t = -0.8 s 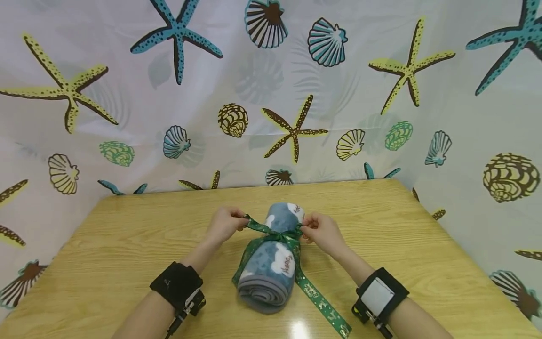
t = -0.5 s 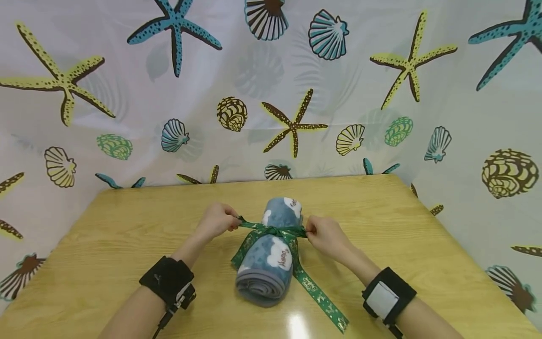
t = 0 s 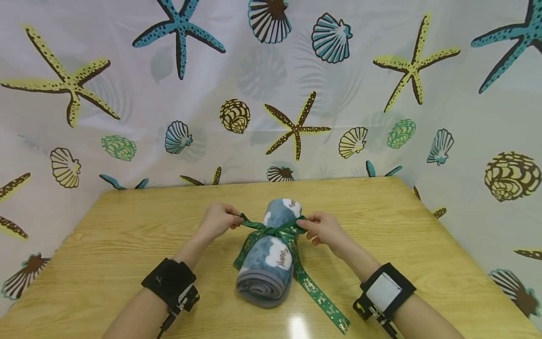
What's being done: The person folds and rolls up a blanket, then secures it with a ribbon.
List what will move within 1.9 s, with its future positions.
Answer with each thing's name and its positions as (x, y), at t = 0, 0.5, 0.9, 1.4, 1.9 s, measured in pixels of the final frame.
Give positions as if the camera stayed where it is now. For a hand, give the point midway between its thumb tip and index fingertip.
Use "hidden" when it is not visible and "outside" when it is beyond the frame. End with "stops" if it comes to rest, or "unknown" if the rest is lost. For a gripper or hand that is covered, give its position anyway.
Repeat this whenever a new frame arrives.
left hand: (245, 217) (244, 223) (243, 223) (242, 221) (242, 243)
right hand: (300, 222) (305, 231) (308, 235) (305, 233) (287, 231)

